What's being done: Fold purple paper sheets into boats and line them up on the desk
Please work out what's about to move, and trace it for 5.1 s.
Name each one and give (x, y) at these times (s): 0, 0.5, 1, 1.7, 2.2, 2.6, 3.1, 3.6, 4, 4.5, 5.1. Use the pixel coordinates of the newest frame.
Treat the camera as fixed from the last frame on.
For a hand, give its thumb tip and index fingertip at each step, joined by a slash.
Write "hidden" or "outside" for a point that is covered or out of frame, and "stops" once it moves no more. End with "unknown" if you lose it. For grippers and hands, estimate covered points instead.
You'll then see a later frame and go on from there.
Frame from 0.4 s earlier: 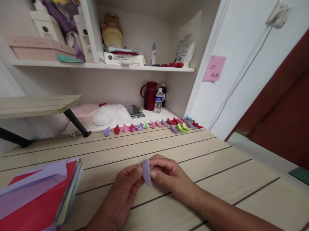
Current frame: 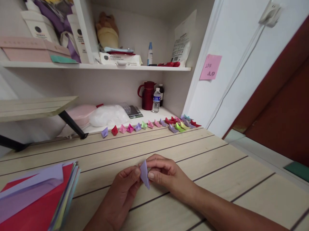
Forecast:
small folded purple paper: (144, 174) (147, 171) (148, 172) (152, 167) (148, 169) (145, 173) (145, 178) (147, 173) (144, 170) stops
left hand: (142, 169)/(144, 176) (144, 169)/(144, 176) (145, 168)/(145, 174) (151, 174)/(151, 161) (151, 175)/(150, 162) (145, 177)/(145, 163) (147, 178)/(145, 164) (143, 171)/(144, 162) (142, 170)/(141, 162) stops
right hand: (148, 176)/(141, 172) (148, 171)/(141, 167) (145, 173)/(145, 163) (152, 166)/(157, 168) (153, 170)/(152, 171) (150, 176)/(146, 171) (147, 178)/(141, 180) (146, 172)/(145, 175) (146, 168)/(142, 161) (141, 183)/(145, 173) (142, 175)/(150, 180)

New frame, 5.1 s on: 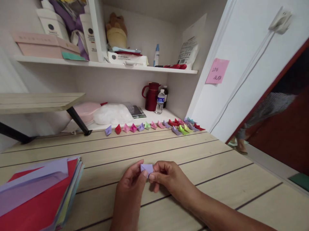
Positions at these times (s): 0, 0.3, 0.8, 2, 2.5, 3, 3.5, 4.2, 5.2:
small folded purple paper: (147, 169) (147, 171) (147, 171) (152, 169) (150, 165) (148, 166) (146, 165) (152, 174) (153, 167)
left hand: (147, 170)/(142, 161) (146, 168)/(145, 166) (147, 168)/(147, 172) (153, 174)/(154, 175) (152, 173)/(153, 173) (150, 173)/(151, 177) (144, 172)/(145, 177) (144, 176)/(151, 175) (149, 174)/(149, 168)
right hand: (146, 175)/(154, 180) (145, 176)/(153, 180) (146, 176)/(152, 182) (155, 163)/(159, 174) (155, 161)/(156, 171) (153, 164)/(151, 166) (149, 172)/(149, 162) (150, 175)/(148, 170) (155, 166)/(157, 166)

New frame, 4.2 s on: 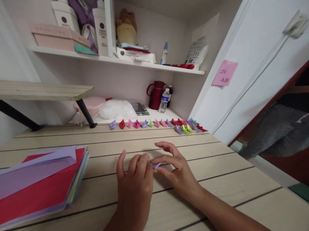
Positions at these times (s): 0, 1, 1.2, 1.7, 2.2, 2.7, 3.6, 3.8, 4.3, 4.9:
small folded purple paper: (156, 166) (157, 160) (155, 162) (153, 158) (153, 157) (154, 157) (152, 163) (153, 159) stops
left hand: (148, 167)/(155, 167) (153, 166)/(152, 161) (154, 165)/(154, 165) (148, 160)/(149, 168) (149, 158)/(148, 165) (150, 160)/(148, 163) (151, 161)/(149, 165) (140, 153)/(147, 157) (150, 163)/(148, 167) (153, 164)/(148, 158)
right hand: (154, 167)/(152, 162) (159, 159)/(160, 159) (157, 163)/(158, 162) (153, 171)/(153, 154) (154, 167)/(153, 169) (155, 162)/(157, 166) (153, 169)/(156, 173) (154, 162)/(159, 168) (154, 164)/(156, 163) (156, 159)/(157, 165)

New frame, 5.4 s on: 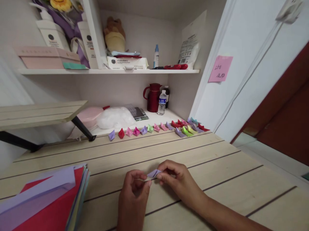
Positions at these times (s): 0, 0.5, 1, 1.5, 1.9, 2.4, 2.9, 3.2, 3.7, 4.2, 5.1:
small folded purple paper: (154, 175) (161, 165) (159, 168) (155, 175) (154, 177) (154, 178) (152, 176) (155, 175) stops
left hand: (148, 180)/(144, 176) (151, 180)/(152, 178) (154, 181)/(156, 180) (149, 175)/(153, 185) (151, 176)/(146, 191) (153, 177)/(150, 193) (151, 176)/(148, 191) (152, 179)/(150, 188) (161, 186)/(154, 183) (157, 184)/(151, 176) (156, 180)/(153, 177)
right hand: (156, 175)/(158, 178) (161, 170)/(162, 170) (159, 173)/(160, 174) (159, 174)/(155, 178) (159, 180)/(157, 183) (158, 177)/(151, 176) (159, 188)/(153, 160) (159, 187)/(156, 166) (159, 181)/(157, 171) (158, 182)/(157, 174) (156, 180)/(156, 173)

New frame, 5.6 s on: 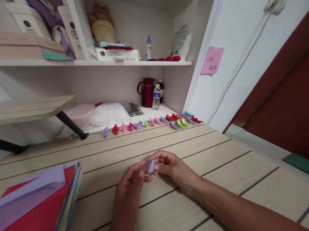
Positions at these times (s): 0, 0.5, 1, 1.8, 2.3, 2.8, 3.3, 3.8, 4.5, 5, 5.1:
small folded purple paper: (152, 167) (151, 168) (151, 166) (146, 169) (144, 169) (147, 167) (146, 168) (149, 169) (150, 172) stops
left hand: (145, 169)/(144, 163) (147, 171)/(144, 163) (141, 167)/(140, 157) (144, 170)/(138, 160) (142, 170)/(138, 159) (145, 172)/(141, 161) (147, 171)/(142, 162) (151, 172)/(146, 168) (151, 175)/(148, 171) (157, 178)/(141, 157) (155, 176)/(143, 160)
right hand: (152, 168)/(150, 162) (152, 167)/(148, 163) (153, 167)/(146, 164) (148, 175)/(145, 162) (150, 179)/(147, 152) (155, 177)/(145, 158) (154, 173)/(144, 165) (162, 178)/(147, 166) (159, 175)/(153, 179) (161, 171)/(151, 169) (160, 173)/(150, 171)

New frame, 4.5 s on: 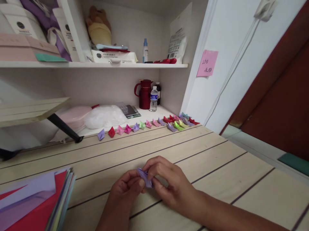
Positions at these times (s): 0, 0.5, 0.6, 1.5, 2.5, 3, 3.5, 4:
small folded purple paper: (145, 177) (147, 176) (146, 176) (144, 180) (148, 182) (151, 187) (151, 192) (150, 194)
left hand: (146, 181)/(144, 176) (153, 183)/(137, 160) (151, 181)/(139, 164) (152, 183)/(146, 170) (145, 184)/(144, 176) (149, 183)/(148, 177) (149, 183)/(147, 185) (147, 184)/(145, 186)
right hand: (155, 180)/(148, 185) (157, 175)/(146, 174) (156, 177)/(145, 175) (150, 177)/(144, 178) (152, 177)/(149, 179) (153, 181)/(150, 181) (152, 185)/(150, 184) (153, 187)/(151, 187)

